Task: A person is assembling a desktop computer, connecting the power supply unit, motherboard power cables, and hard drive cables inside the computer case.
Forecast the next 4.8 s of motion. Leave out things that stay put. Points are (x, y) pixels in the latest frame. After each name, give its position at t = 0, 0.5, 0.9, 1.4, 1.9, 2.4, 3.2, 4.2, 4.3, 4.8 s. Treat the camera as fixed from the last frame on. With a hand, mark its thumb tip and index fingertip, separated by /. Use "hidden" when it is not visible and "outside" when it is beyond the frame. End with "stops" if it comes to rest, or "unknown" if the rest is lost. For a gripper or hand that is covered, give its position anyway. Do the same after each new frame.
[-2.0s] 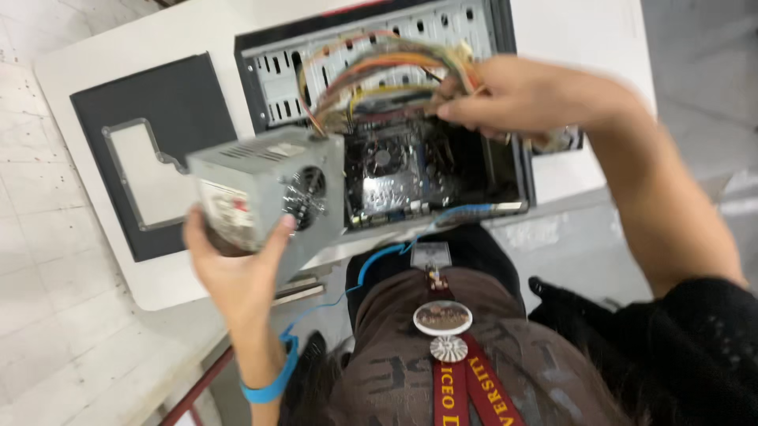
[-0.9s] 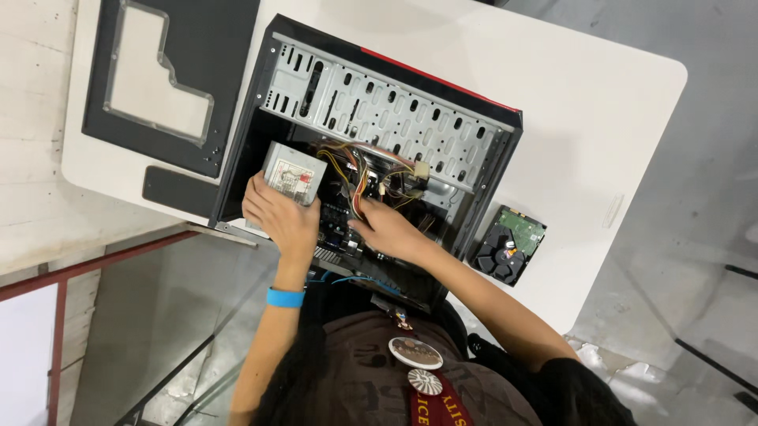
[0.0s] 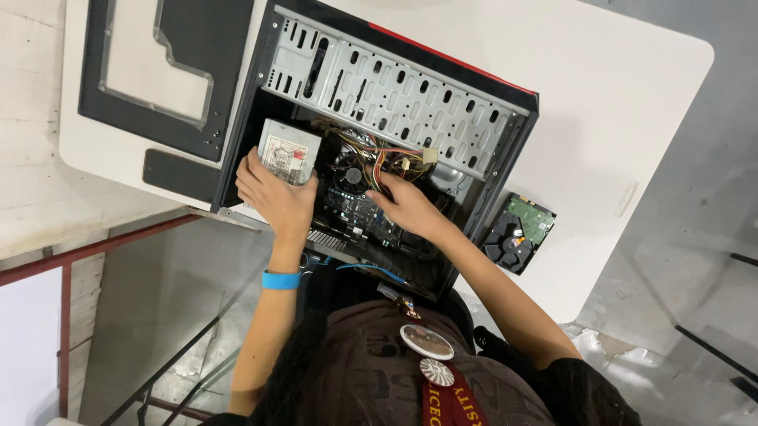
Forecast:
gray power supply unit: (288, 156) (290, 158) (289, 159) (277, 153) (276, 153) (279, 178) stops
bundle of multicolored power cables with connectors: (377, 156) (375, 156) (374, 155) (374, 150) (374, 151) (372, 152) (367, 151) (315, 148) (322, 145) (340, 151)
left hand: (307, 184)/(256, 158) (308, 185)/(257, 155) (309, 181)/(259, 150) (298, 174)/(251, 143) (286, 174)/(264, 145) (293, 158)/(283, 149) (276, 159)/(274, 150) (238, 122)/(238, 132) (245, 124)/(236, 134) (258, 121)/(248, 98)
right hand: (369, 196)/(373, 176) (363, 201)/(368, 182) (366, 197)/(361, 176) (364, 192)/(359, 173) (368, 188)/(362, 169) (369, 196)/(363, 177) (365, 198)/(375, 181) (321, 175)/(329, 148) (309, 163)/(308, 143) (247, 115)/(254, 112)

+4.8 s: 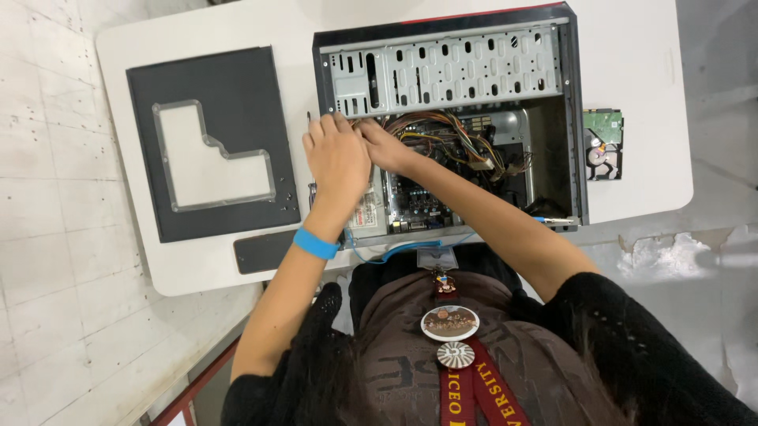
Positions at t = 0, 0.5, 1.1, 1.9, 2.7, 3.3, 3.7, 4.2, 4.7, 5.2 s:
bundle of multicolored power cables with connectors: (436, 128) (438, 130) (446, 122) (444, 126) (446, 121) (447, 128) (452, 119) (447, 119) (448, 128) (455, 135)
left hand: (357, 137)/(340, 124) (361, 177)/(347, 144) (378, 159)/(363, 128) (367, 191)/(374, 175) (385, 158)/(383, 127) (369, 144)/(362, 147) (394, 154)/(369, 132) (477, 160)/(471, 145) (478, 144)/(468, 146) (488, 147)/(478, 158)
right hand: (344, 140)/(341, 140) (327, 152)/(335, 156) (394, 146)/(379, 131) (331, 126)/(336, 130) (479, 163)/(488, 152) (492, 153)/(485, 166) (502, 133)/(489, 131) (492, 156)/(475, 154) (481, 178)/(475, 163) (510, 155)/(479, 172)

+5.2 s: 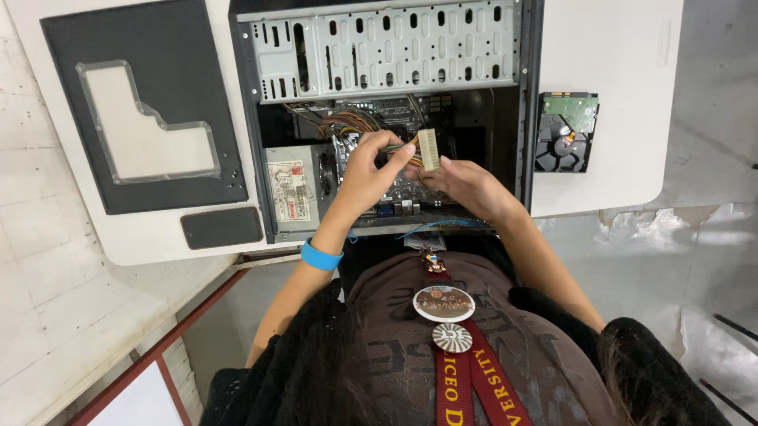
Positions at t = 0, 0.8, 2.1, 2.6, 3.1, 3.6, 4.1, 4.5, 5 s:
left hand: (413, 154)/(405, 163) (418, 148)/(420, 157) (412, 146)/(412, 147) (409, 152)/(412, 154) (418, 169)/(416, 162) (414, 167)/(415, 160) (411, 158)/(414, 157) stops
right hand: (439, 163)/(412, 174) (445, 155)/(436, 173) (440, 140)/(435, 167) (438, 149)/(417, 159) (437, 165)/(417, 163) (436, 171)/(416, 163) (435, 168)/(415, 159) stops

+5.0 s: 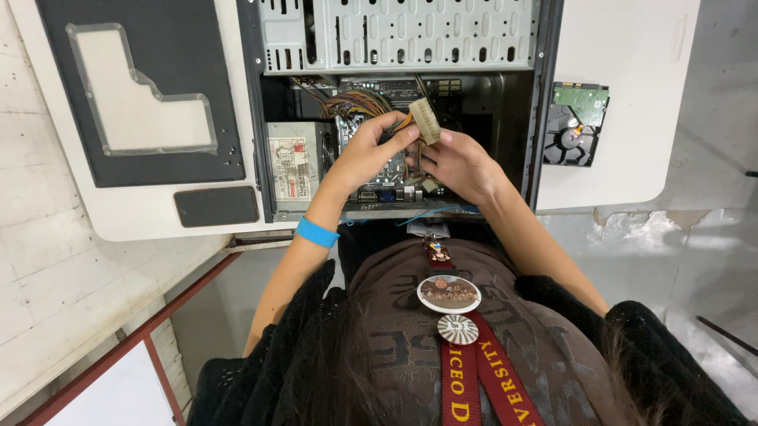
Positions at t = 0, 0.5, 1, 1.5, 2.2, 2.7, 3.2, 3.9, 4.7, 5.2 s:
bundle of multicolored power cables with connectors: (381, 111) (379, 106) (415, 134) (413, 144) (411, 143) (412, 143) (412, 145) (412, 136) (393, 135) (394, 131)
left hand: (421, 131)/(426, 133) (421, 132)/(417, 124) (414, 114)/(414, 114) (419, 89)/(426, 87) (372, 137)/(382, 131) (363, 166)/(374, 159) (366, 158)/(379, 147) (417, 107)/(432, 92) (384, 55)/(398, 53) (374, 81)/(374, 62)
right hand: (444, 143)/(423, 140) (442, 143)/(427, 136) (407, 194)/(397, 180) (415, 187)/(405, 177) (415, 181)/(402, 177) (416, 179)/(404, 174) (419, 177)/(403, 172) (409, 171)/(400, 173) (418, 72)/(427, 75) (424, 83)/(425, 95)

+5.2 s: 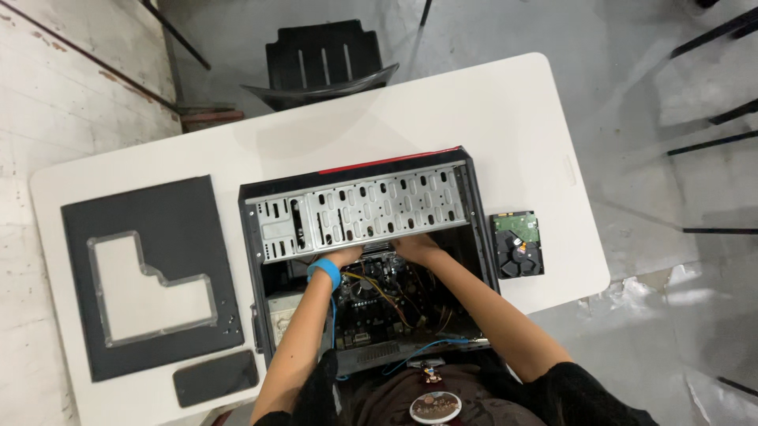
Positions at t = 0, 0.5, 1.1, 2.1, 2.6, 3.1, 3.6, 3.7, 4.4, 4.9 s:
bundle of multicolored power cables with connectors: (373, 284) (375, 288) (390, 306) (395, 295) (372, 303) (371, 306) (385, 310) (382, 305) (375, 309) (369, 322)
left hand: (349, 244)/(347, 232) (371, 247)/(373, 264) (374, 319)/(383, 295) (392, 317)/(389, 296) (358, 299)/(363, 293) (332, 284)/(327, 272) (400, 336)/(389, 321) (382, 331)/(382, 324) (361, 338)/(347, 327) (356, 344)/(358, 331)
right hand: (390, 247)/(393, 253) (375, 245)/(387, 237) (426, 294)/(417, 263) (411, 311)/(411, 288) (398, 324)/(395, 320) (419, 308)/(405, 301) (419, 302)/(402, 297) (421, 306)/(403, 290) (396, 344)/(402, 362) (400, 350)/(394, 342)

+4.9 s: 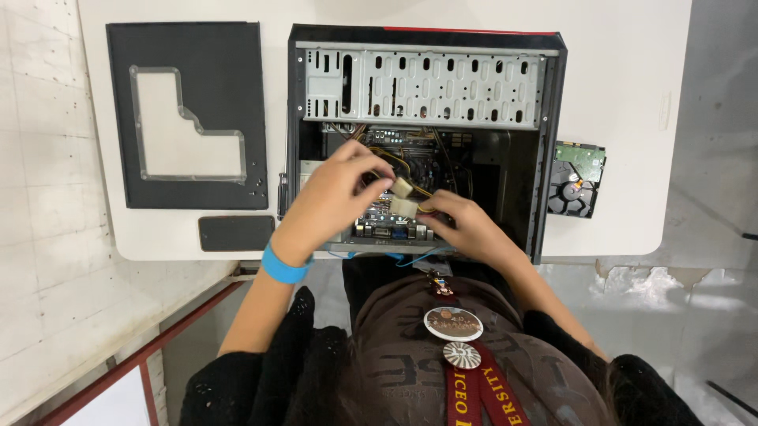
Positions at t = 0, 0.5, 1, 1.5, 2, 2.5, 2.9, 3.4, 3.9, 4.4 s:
bundle of multicolored power cables with connectors: (403, 183) (349, 158) (350, 191) (382, 189) (408, 192) (444, 198) (447, 187) (445, 186) (463, 197) (467, 200)
left hand: (388, 192)/(392, 183) (290, 138)/(301, 130) (303, 153)/(312, 139) (370, 183)/(387, 165) (464, 251)/(490, 236) (427, 212)/(434, 187) (402, 222)/(408, 201) (382, 216)/(380, 221) (361, 217)/(360, 224) (361, 220)/(358, 224)
right hand: (424, 226)/(421, 218) (425, 163)/(414, 166) (423, 181)/(395, 159) (423, 181)/(404, 159) (415, 192)/(400, 180) (431, 205)/(419, 211) (415, 202)/(402, 215) (465, 192)/(455, 207) (487, 210)/(477, 208) (491, 211)/(482, 212)

